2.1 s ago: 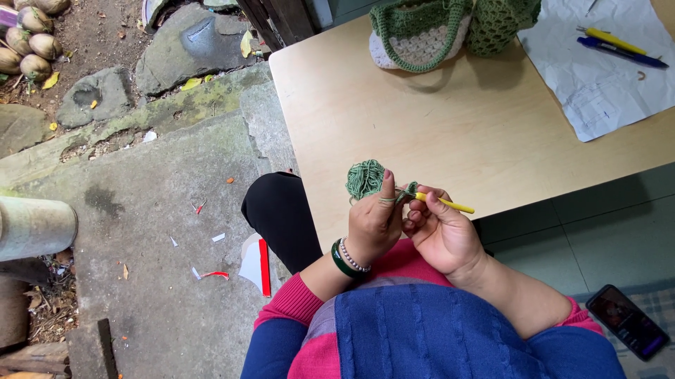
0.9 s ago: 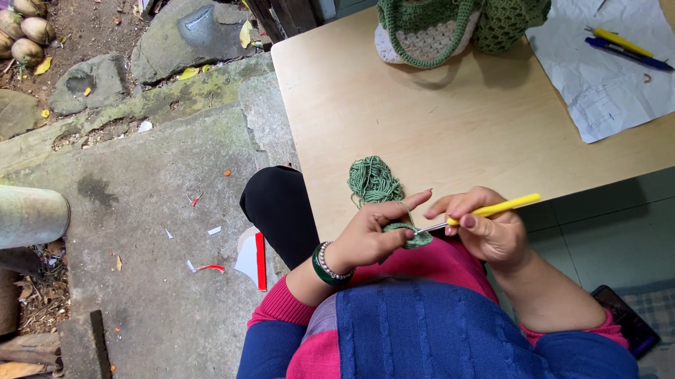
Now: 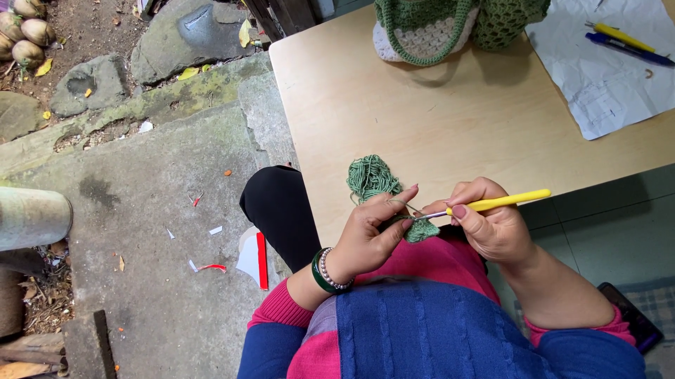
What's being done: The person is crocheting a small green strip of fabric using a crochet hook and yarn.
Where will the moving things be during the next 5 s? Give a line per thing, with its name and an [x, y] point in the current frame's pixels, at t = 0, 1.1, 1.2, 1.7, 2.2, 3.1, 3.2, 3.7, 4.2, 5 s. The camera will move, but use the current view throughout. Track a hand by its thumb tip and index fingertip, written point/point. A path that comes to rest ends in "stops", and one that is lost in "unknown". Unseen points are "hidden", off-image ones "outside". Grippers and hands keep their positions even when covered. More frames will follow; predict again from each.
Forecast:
yellow-handled crochet hook: [483, 205] [469, 245] [476, 231] [446, 195] [476, 217] [482, 243] [479, 243] [483, 242] stops
small green crocheted strip: [416, 227] [413, 217] [415, 215] [409, 198] [407, 222] [408, 242] [410, 245] [408, 251] [406, 256] [404, 259]
left hand: [410, 222]/[414, 191] [410, 213]/[414, 178] [408, 210]/[412, 179] [405, 196]/[402, 171] [411, 220]/[410, 181] [408, 240]/[430, 207] [412, 234]/[430, 208] [418, 248]/[430, 209] [422, 262]/[443, 219] [423, 265]/[451, 220]
right hand: [453, 206]/[454, 208] [442, 242]/[436, 236] [448, 227]/[445, 223] [439, 188]/[431, 184] [448, 222]/[447, 214] [460, 248]/[449, 248] [455, 248]/[446, 247] [461, 248]/[451, 248] stops

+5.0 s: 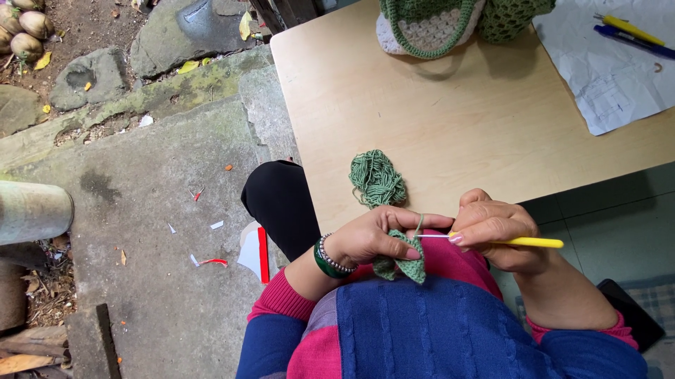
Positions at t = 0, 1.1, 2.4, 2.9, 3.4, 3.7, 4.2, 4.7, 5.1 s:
yellow-handled crochet hook: [489, 240] [473, 199] [436, 242] [480, 233] [450, 195] [468, 203] [489, 228] [481, 213] [482, 179]
small green crocheted strip: [406, 256] [418, 225] [405, 213] [406, 211] [415, 197] [416, 209] [404, 236] [420, 226] [440, 194]
left hand: [425, 262]/[454, 216] [423, 224]/[422, 182] [416, 215]/[415, 180] [413, 215]/[416, 181] [406, 196]/[408, 176] [418, 210]/[405, 168] [410, 235]/[427, 192] [420, 227]/[429, 191] [443, 195]/[446, 163]
right hand: [465, 249]/[452, 247] [454, 194]/[453, 194] [419, 223]/[416, 223] [452, 233]/[448, 228] [441, 189]/[434, 184] [457, 204]/[454, 195] [460, 237]/[454, 233] [462, 220]/[453, 216] [452, 175]/[459, 173]

